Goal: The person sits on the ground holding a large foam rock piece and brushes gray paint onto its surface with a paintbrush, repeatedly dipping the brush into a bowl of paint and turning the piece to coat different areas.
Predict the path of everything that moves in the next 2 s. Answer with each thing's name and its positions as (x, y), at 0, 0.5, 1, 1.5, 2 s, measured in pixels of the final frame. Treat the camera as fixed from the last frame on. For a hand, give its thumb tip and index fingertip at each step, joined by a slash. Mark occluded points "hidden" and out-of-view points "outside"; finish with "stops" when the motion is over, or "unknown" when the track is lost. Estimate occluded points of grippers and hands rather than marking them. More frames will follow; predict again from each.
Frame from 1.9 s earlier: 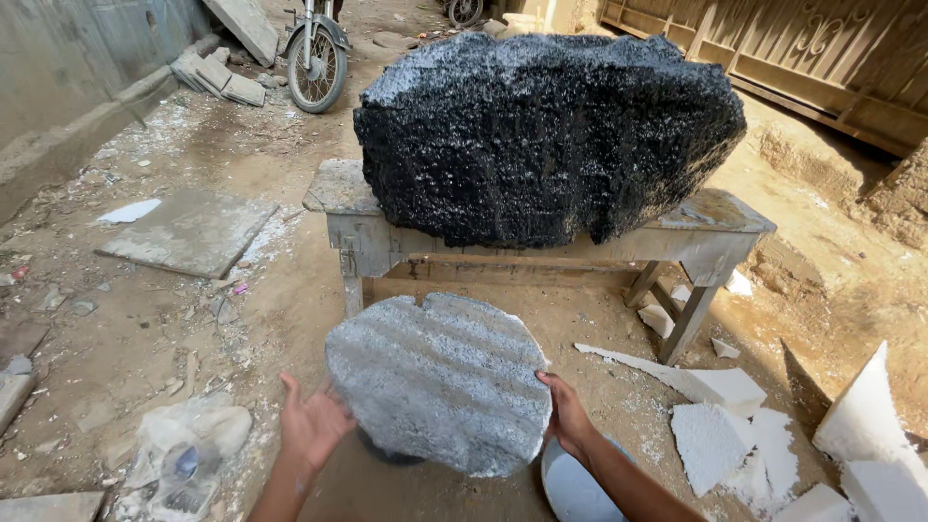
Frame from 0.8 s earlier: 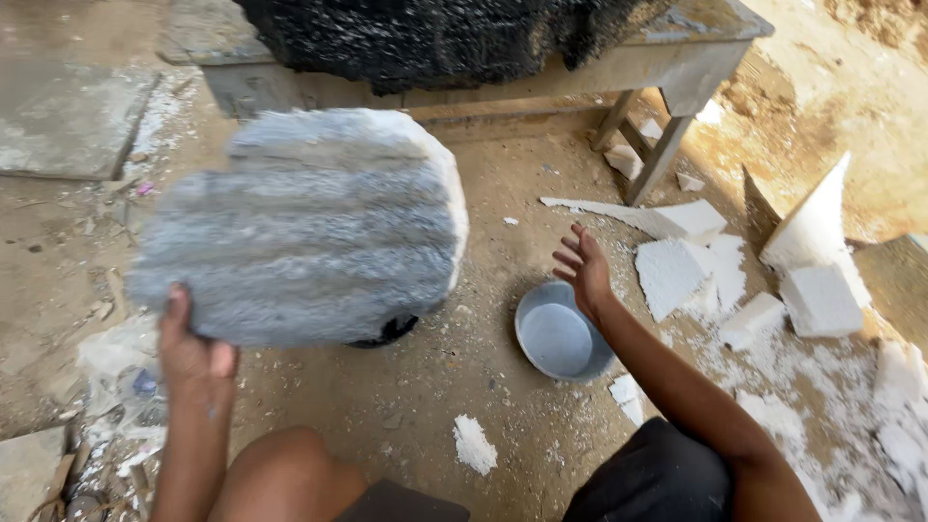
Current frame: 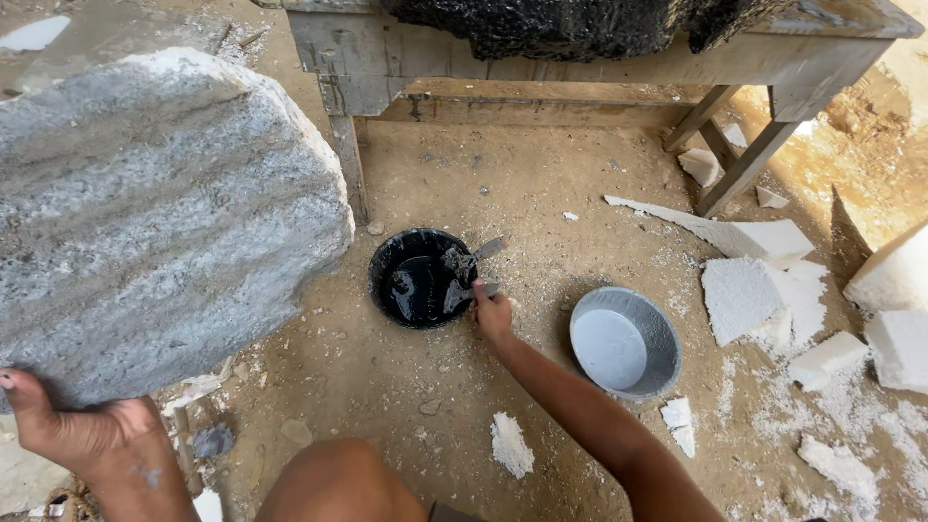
gray painted foam rock slab: (152, 225) (173, 208) (196, 212) (192, 206) (189, 209)
wide gray-handled paintbrush: (481, 290) (471, 321) (493, 325) (491, 297) (535, 299)
left hand: (20, 372)/(5, 333) (53, 349)/(46, 319) (69, 343)/(66, 309) (70, 347)/(63, 306) (82, 340)/(74, 309)
right hand: (461, 271)/(478, 268) (483, 335)/(458, 321) (525, 337)/(497, 325) (518, 281)/(503, 285) (569, 298)/(555, 293)

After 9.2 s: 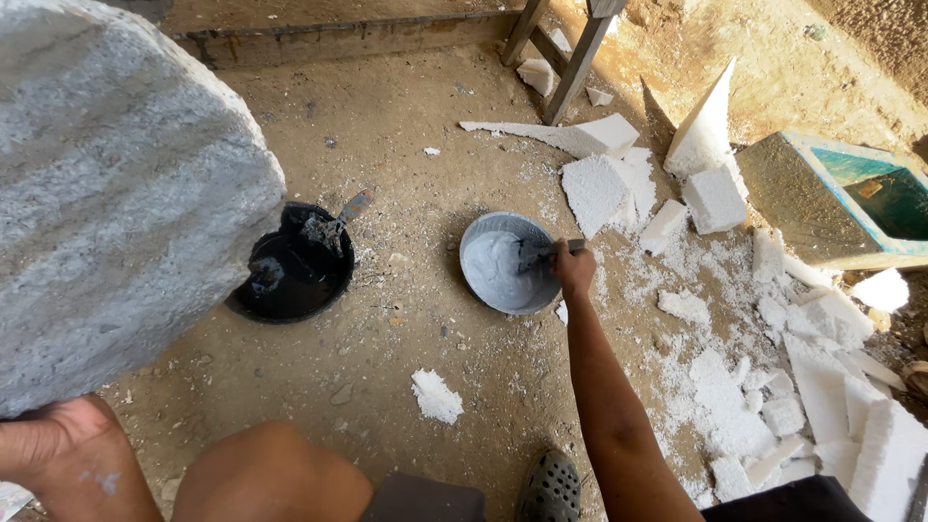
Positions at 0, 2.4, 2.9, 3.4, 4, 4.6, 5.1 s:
gray painted foam rock slab: (113, 196) hidden hidden (195, 153) (419, 183) (447, 223) (462, 244)
wide gray-handled paintbrush: (545, 252) (601, 299) (587, 273) (655, 241) (684, 44) (669, 94) (661, 124)
right hand: (550, 226)/(546, 247) (629, 315)/(615, 302) (625, 257)/(607, 265) (704, 242)/(683, 242) (816, 3)/(759, 24) (795, 20)/(728, 53) (763, 66)/(691, 98)

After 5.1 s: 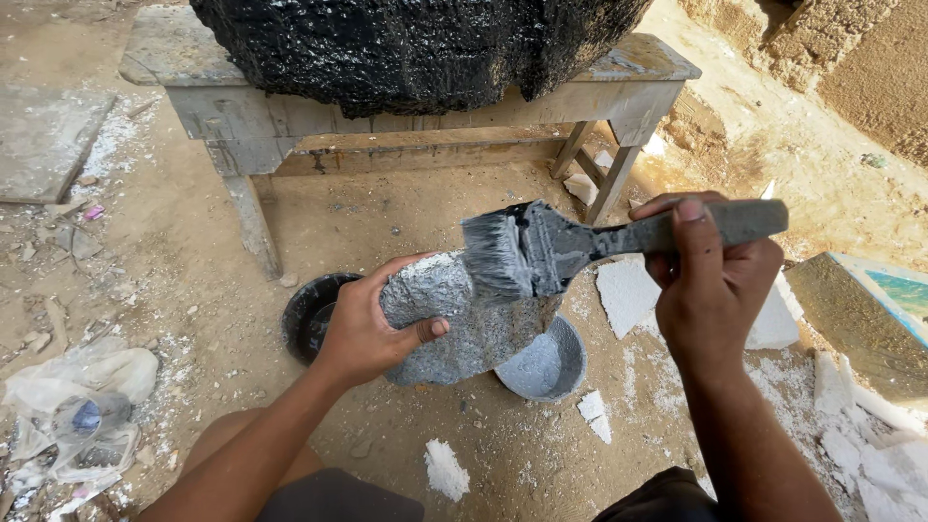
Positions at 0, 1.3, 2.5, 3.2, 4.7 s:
gray painted foam rock slab: (464, 319) (473, 305) (463, 285) (462, 264) (452, 255)
wide gray-handled paintbrush: (602, 242) (542, 269) (566, 273) (576, 271) (568, 265)
left hand: (450, 331)/(432, 264) (373, 263)/(379, 282) (336, 249)/(360, 257) (325, 253)/(363, 240) (312, 245)/(347, 233)
right hand: (665, 209)/(627, 225) (616, 261)/(594, 263) (642, 269)/(621, 269) (647, 268)/(622, 271) (628, 256)/(606, 261)

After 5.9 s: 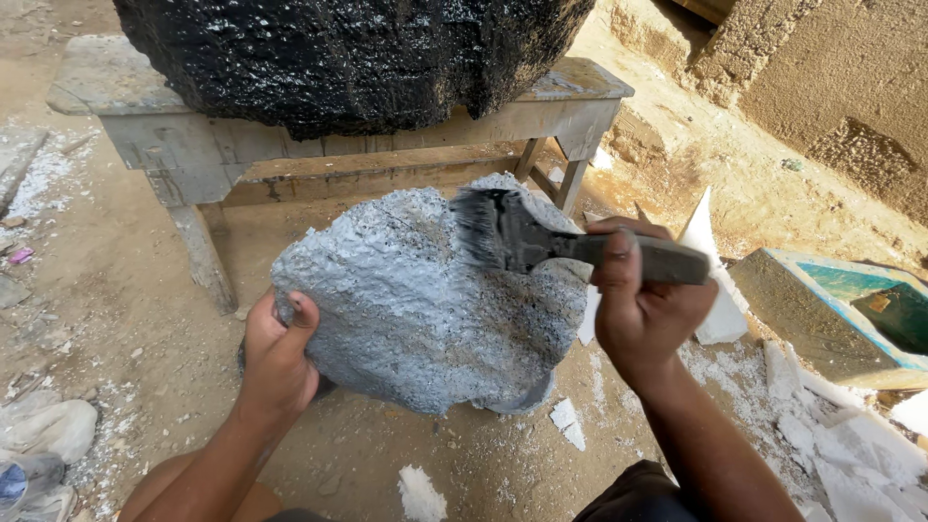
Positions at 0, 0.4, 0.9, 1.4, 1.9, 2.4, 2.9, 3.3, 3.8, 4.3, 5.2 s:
gray painted foam rock slab: (432, 297) (440, 291) (434, 295) (423, 290) (422, 289) (416, 285) (420, 293) (429, 310) (419, 311) (386, 287) (395, 295)
wide gray-handled paintbrush: (566, 245) (546, 264) (532, 251) (541, 253) (546, 256) (556, 258) (537, 254) (548, 249) (550, 265) (579, 281) (597, 277)
left hand: (299, 293)/(330, 272) (289, 288)/(330, 268) (295, 283)/(332, 266) (307, 288)/(331, 268) (310, 288)/(332, 269) (313, 282)/(332, 263) (322, 280)/(338, 264) (354, 288)/(337, 242) (382, 297)/(328, 230) (419, 346)/(348, 235) (428, 379)/(382, 272)
right hand: (639, 238)/(617, 236) (614, 253)/(589, 256) (599, 241)/(576, 241) (592, 239)/(576, 242) (590, 242)/(569, 244) (569, 237)/(549, 250) (549, 233)/(536, 239) (583, 233)/(562, 237) (579, 249)/(565, 251) (629, 264)/(606, 268) (667, 249)/(637, 256)

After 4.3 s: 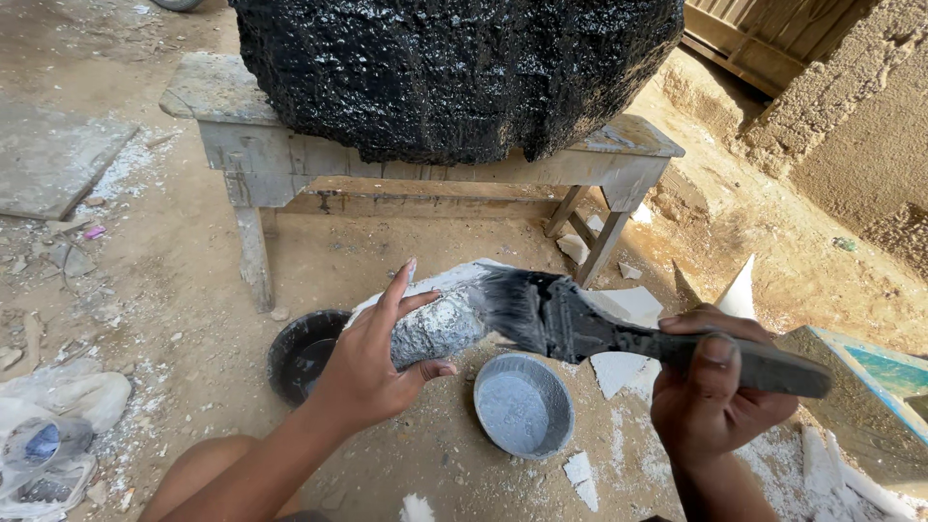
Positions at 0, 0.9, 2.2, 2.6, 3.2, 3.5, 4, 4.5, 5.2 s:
gray painted foam rock slab: (432, 315) (442, 324) (449, 350) (453, 357) (462, 361) (463, 365) (464, 371) (489, 385) (465, 399)
wide gray-handled paintbrush: (626, 338) (646, 337) (612, 347) (610, 357) (627, 355) (626, 361) (646, 346) (668, 350) (682, 354)
left hand: (455, 378)/(404, 261) (461, 413)/(434, 301) (471, 438)/(458, 318) (467, 445)/(463, 325) (459, 461)/(458, 348) (456, 469)/(457, 355) (450, 478)/(456, 362) (438, 496)/(435, 371) (365, 457)/(383, 364)
right hand: (682, 329)/(656, 329) (724, 319)/(690, 322) (680, 316)/(654, 328) (680, 350)/(657, 346) (701, 355)/(666, 333) (716, 365)/(675, 340) (718, 349)/(680, 328) (740, 344)/(689, 327) (739, 331)/(708, 329)

